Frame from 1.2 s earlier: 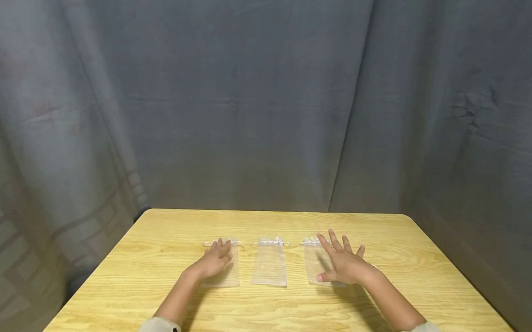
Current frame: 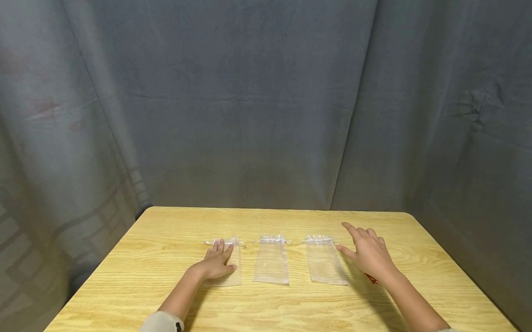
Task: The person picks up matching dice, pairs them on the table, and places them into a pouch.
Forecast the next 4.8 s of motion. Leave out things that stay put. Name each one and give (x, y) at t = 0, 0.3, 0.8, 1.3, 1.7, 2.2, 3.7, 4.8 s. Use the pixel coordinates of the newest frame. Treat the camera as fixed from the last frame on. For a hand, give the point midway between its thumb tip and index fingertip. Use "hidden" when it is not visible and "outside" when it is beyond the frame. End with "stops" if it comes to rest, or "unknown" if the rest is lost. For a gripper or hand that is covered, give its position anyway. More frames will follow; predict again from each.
white die: (376, 266) (376, 266) (376, 266) (376, 266) (375, 266) (375, 266) (332, 273) (290, 293)
right hand: (345, 239) (360, 241) (378, 252) (382, 267) (381, 269) (380, 266) (337, 278) (292, 300)

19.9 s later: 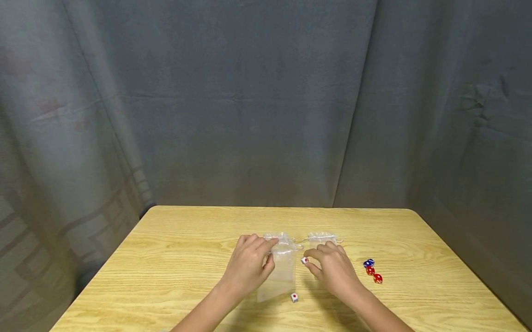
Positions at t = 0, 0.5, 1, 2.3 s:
white die: (304, 260) (306, 250) (308, 240) (275, 283)
right hand: (309, 265) (311, 254) (311, 244) (297, 245)

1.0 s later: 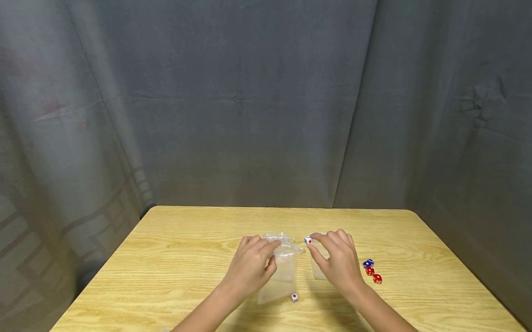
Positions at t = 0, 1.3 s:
white die: (308, 240) (275, 282)
right hand: (311, 244) (297, 244)

